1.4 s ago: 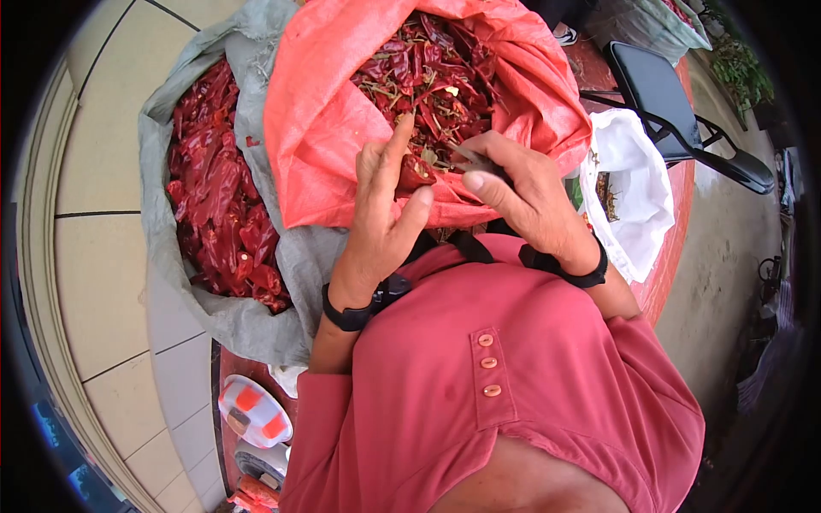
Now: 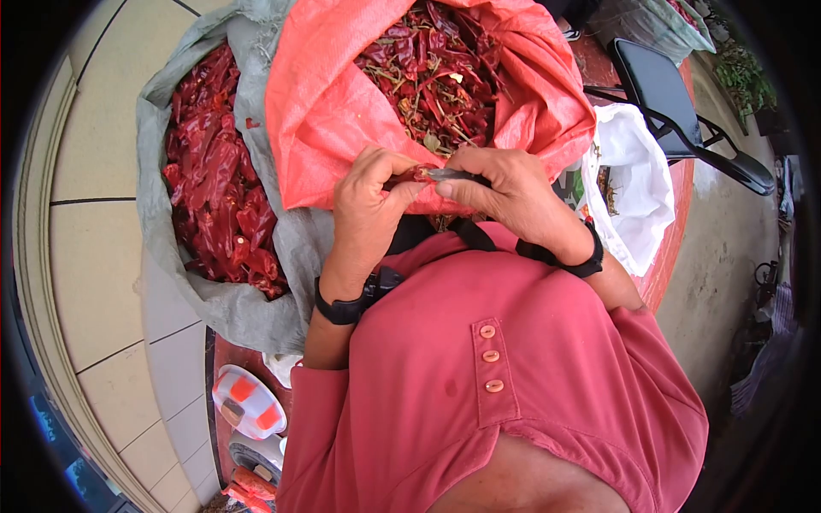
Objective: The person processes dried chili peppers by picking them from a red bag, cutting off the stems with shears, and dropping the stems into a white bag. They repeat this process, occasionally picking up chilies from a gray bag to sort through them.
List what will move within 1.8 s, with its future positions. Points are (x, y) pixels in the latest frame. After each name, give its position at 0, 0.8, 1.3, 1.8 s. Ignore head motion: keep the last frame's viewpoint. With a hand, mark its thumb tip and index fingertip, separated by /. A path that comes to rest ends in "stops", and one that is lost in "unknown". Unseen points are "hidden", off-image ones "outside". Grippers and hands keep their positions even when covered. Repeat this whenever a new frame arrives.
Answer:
dried red chili pepper: (410, 176) (418, 174) (422, 185) (425, 184)
left hand: (416, 184)/(412, 174) (433, 186)/(425, 175) (428, 196)/(416, 187) (432, 196)/(423, 185)
right hand: (445, 189)/(454, 181) (457, 188)/(465, 180) (448, 202)/(463, 189) (447, 193)/(449, 204)

